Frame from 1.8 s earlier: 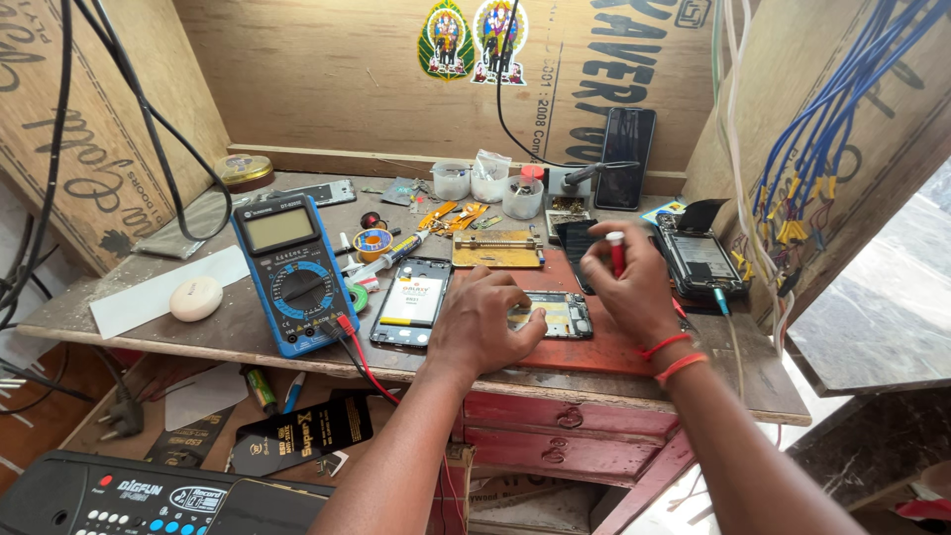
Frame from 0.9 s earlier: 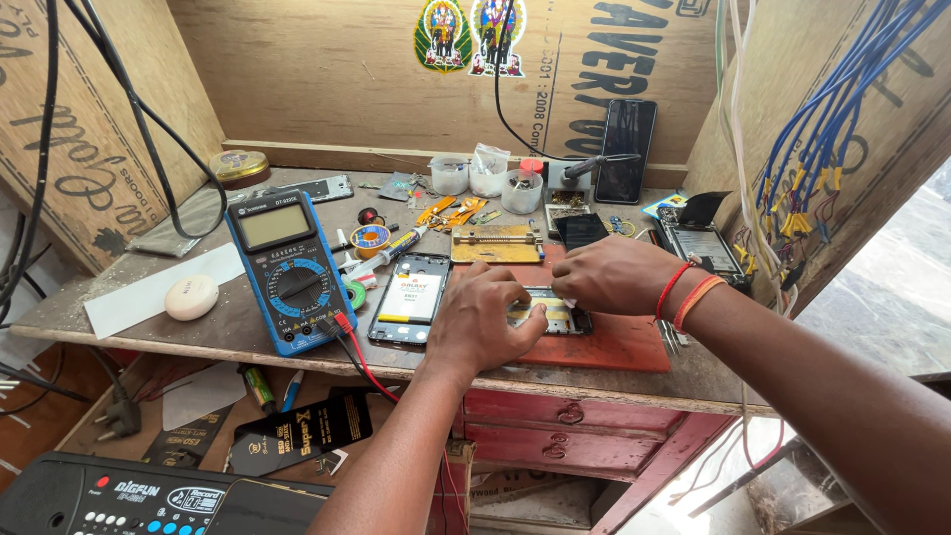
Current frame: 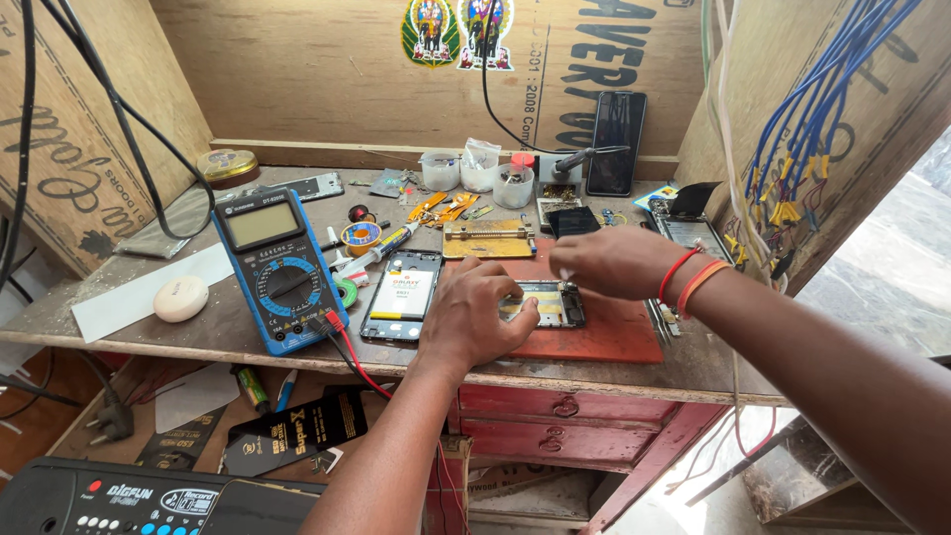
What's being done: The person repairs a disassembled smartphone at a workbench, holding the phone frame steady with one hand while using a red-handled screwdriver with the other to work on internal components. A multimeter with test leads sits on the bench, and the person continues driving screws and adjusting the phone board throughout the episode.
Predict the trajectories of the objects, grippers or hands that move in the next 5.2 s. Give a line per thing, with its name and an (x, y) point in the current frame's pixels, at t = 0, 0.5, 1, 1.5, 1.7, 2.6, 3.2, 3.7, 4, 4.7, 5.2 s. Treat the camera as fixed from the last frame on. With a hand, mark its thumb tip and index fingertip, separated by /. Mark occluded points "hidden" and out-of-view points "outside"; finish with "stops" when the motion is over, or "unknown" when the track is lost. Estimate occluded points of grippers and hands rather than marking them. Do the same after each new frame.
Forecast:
red-handled screwdriver: (568, 275) (551, 222) (583, 246) (585, 248) (585, 247) (583, 238) (586, 242) (591, 241) (592, 242) (583, 239) (586, 248)
right hand: (573, 286)/(563, 274) (550, 234)/(543, 212) (587, 223)/(611, 209) (583, 225)/(608, 210) (586, 223)/(609, 209) (569, 236)/(597, 206) (582, 243)/(595, 201) (590, 236)/(606, 200) (589, 239)/(604, 202) (567, 249)/(586, 207) (587, 255)/(592, 209)

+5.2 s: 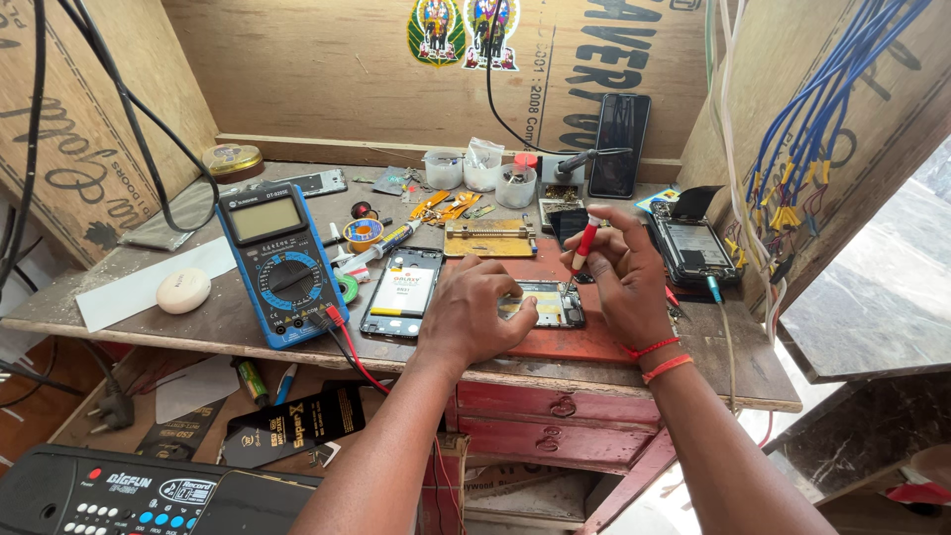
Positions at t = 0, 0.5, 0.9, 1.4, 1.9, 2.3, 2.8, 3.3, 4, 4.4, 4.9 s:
right hand: (585, 255)/(591, 210) (579, 258)/(587, 210) (571, 263)/(584, 207) (573, 266)/(587, 207) (571, 263)/(591, 202) (567, 265)/(594, 202) (572, 264)/(591, 202) (568, 264)/(594, 204) (570, 263)/(597, 201) (576, 257)/(603, 199) (587, 248)/(618, 197)

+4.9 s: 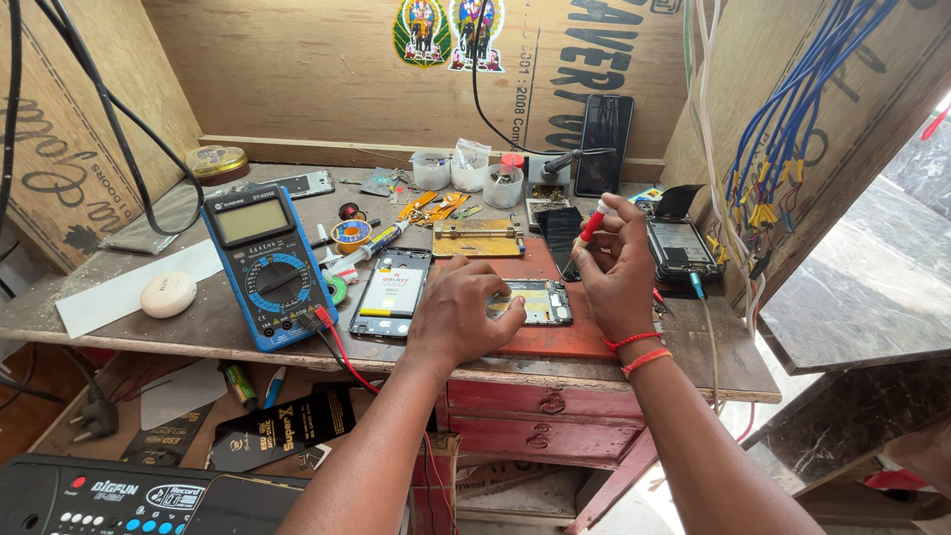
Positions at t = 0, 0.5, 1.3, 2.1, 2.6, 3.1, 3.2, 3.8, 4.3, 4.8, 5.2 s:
red-handled screwdriver: (584, 238) (582, 238) (577, 237) (564, 239) (571, 238) stops
right hand: (575, 249)/(603, 199) (574, 251)/(600, 199) (568, 251)/(592, 199) (556, 251)/(572, 202) (565, 248)/(580, 199) stops

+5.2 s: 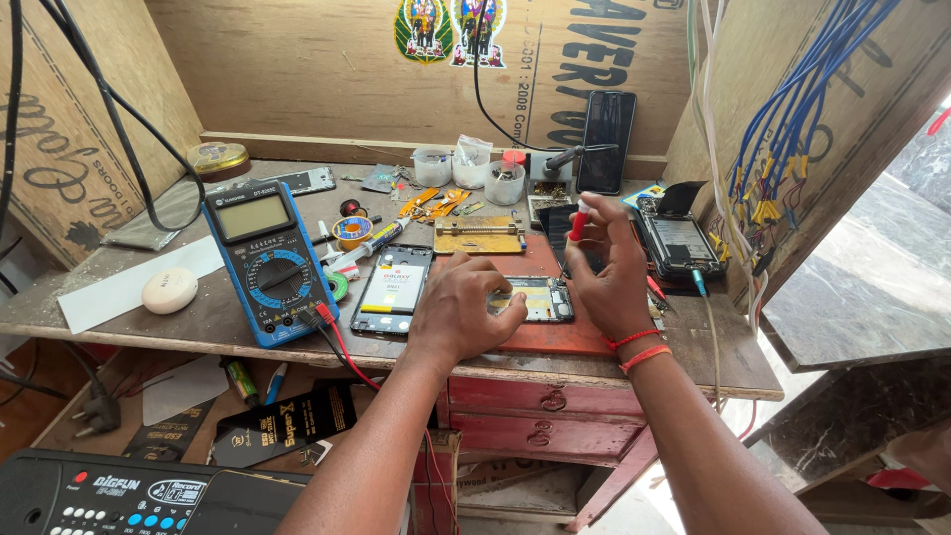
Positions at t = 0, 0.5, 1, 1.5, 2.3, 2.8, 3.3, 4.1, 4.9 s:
red-handled screwdriver: (575, 235) (575, 236) (583, 236) (583, 235) (617, 235) (581, 258) (561, 267) (563, 262) (559, 271)
right hand: (569, 248)/(584, 197) (568, 250)/(587, 199) (570, 248)/(594, 201) (575, 246)/(596, 201) (613, 229)/(637, 192) (567, 273)/(570, 257) (563, 277)/(567, 269) stops

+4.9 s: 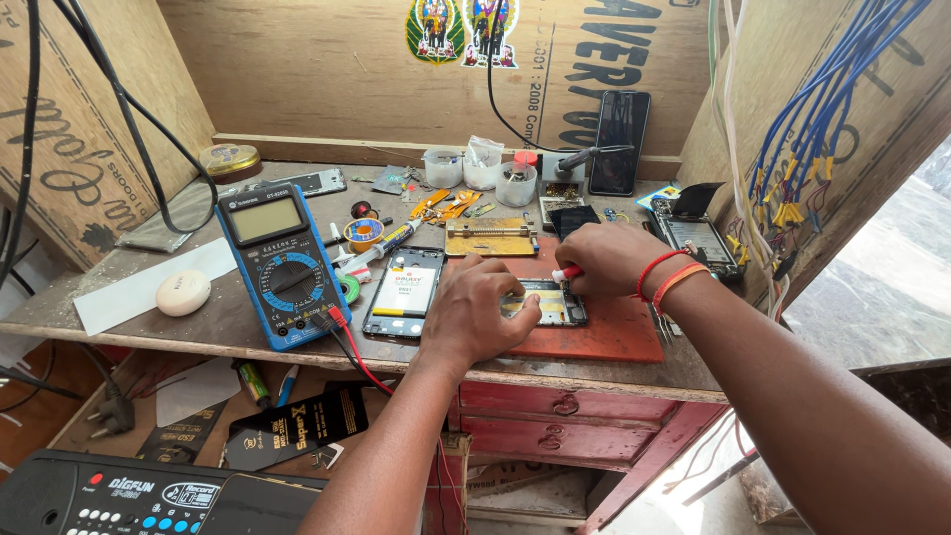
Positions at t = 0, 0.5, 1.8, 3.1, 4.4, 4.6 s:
red-handled screwdriver: (572, 273) (618, 272) (628, 253) (605, 271) (595, 274) (594, 273)
right hand: (576, 285)/(578, 275) (615, 284)/(620, 274) (624, 241)/(663, 212) (603, 259)/(626, 238) (585, 284)/(608, 240) (578, 282)/(609, 238)

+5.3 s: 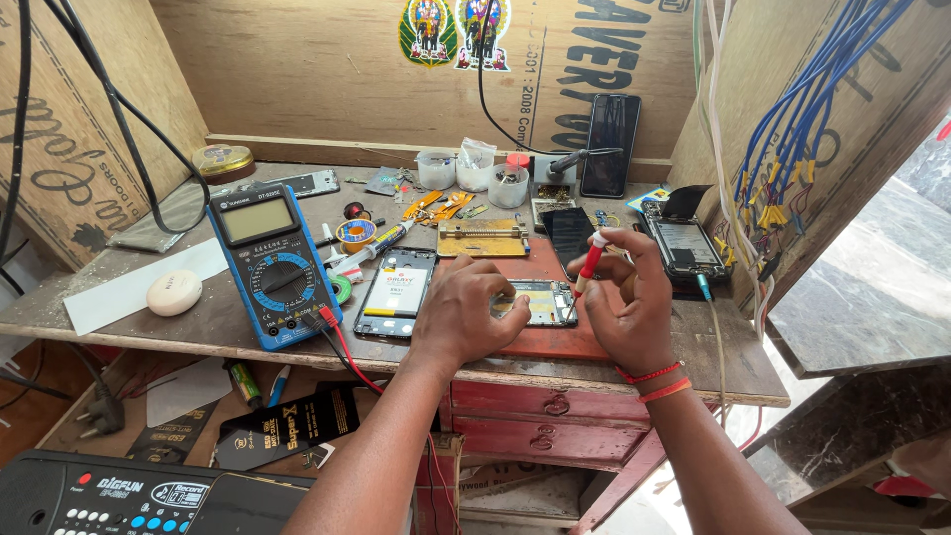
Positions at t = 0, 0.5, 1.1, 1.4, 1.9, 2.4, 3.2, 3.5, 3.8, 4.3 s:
red-handled screwdriver: (585, 272) (586, 271) (586, 272) (588, 271) (588, 268) (592, 268) (612, 259) (621, 275) (579, 319) (561, 319)
right hand: (582, 283)/(603, 236) (577, 281)/(603, 234) (583, 282)/(603, 234) (583, 282)/(605, 232) (577, 280)/(606, 229) (583, 279)/(607, 229) (602, 268)/(631, 218) (602, 282)/(596, 270) (576, 326)/(570, 313) (566, 331)/(579, 317)

